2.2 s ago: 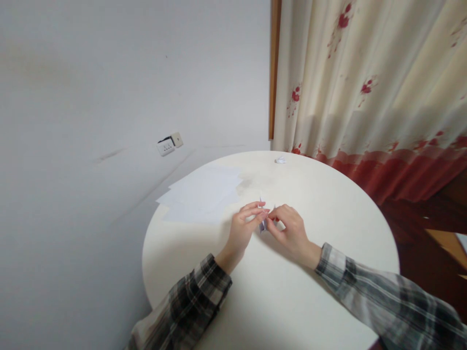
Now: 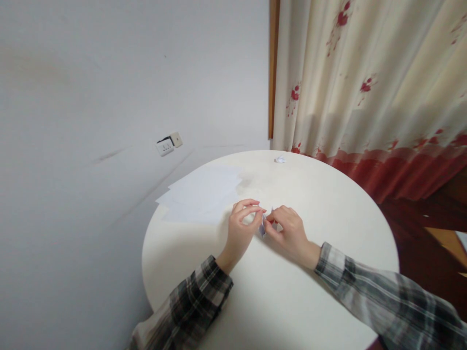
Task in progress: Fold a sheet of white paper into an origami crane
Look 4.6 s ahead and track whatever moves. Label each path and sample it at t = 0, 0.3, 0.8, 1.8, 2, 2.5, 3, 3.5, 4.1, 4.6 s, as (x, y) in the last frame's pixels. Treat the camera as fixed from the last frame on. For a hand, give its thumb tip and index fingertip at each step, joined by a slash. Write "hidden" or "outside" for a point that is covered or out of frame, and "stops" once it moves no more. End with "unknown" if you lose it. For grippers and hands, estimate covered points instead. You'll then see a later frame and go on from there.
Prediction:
left hand: (260, 212)/(265, 214) (260, 212)/(266, 212) (264, 219)/(264, 216) (263, 224)/(268, 218) (262, 225)/(264, 227) (261, 225)/(258, 227) (260, 226)/(258, 216) (264, 226)/(257, 215) (268, 230)/(259, 211) (268, 231)/(260, 212)

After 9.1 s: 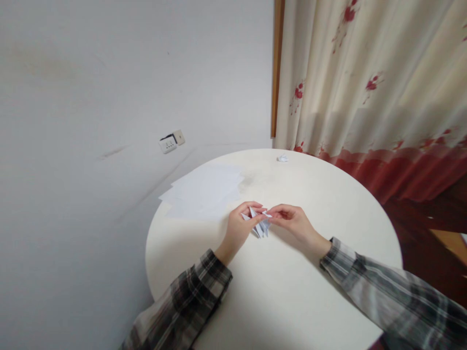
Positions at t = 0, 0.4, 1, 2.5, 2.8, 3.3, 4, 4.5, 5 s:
white origami paper crane: (260, 224) (262, 222) (262, 222) (261, 223) (265, 222) (265, 223) (262, 212) stops
left hand: (266, 216)/(261, 208) (268, 218)/(262, 207) (267, 216)/(265, 212) (267, 217)/(265, 213) stops

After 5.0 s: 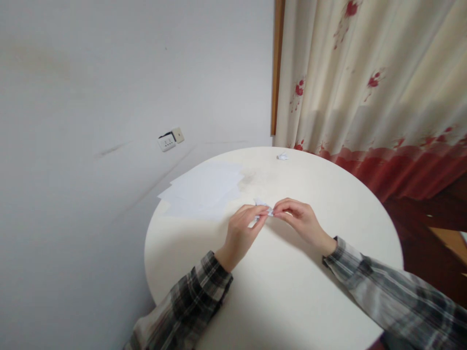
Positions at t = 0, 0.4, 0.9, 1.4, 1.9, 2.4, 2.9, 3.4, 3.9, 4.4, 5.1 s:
white origami paper crane: (261, 211) (261, 206) (261, 207) (261, 209) (261, 211) (261, 213) (262, 216) (264, 218) (266, 220) (267, 220) (264, 224)

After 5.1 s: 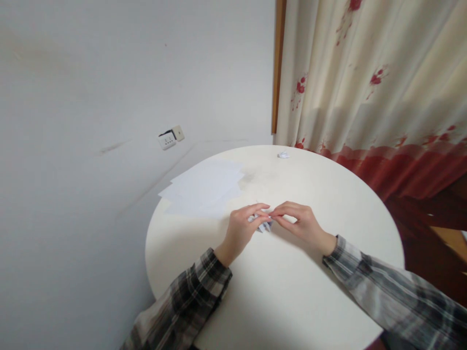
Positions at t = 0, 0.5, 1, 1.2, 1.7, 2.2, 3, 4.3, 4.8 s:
left hand: (268, 215)/(270, 208) (269, 217)/(272, 211) (269, 217)/(272, 210) (267, 215)/(271, 209) (267, 214)/(267, 205) (267, 214)/(265, 202) (271, 217)/(270, 212) (266, 213)/(267, 202) (251, 199)/(256, 191)

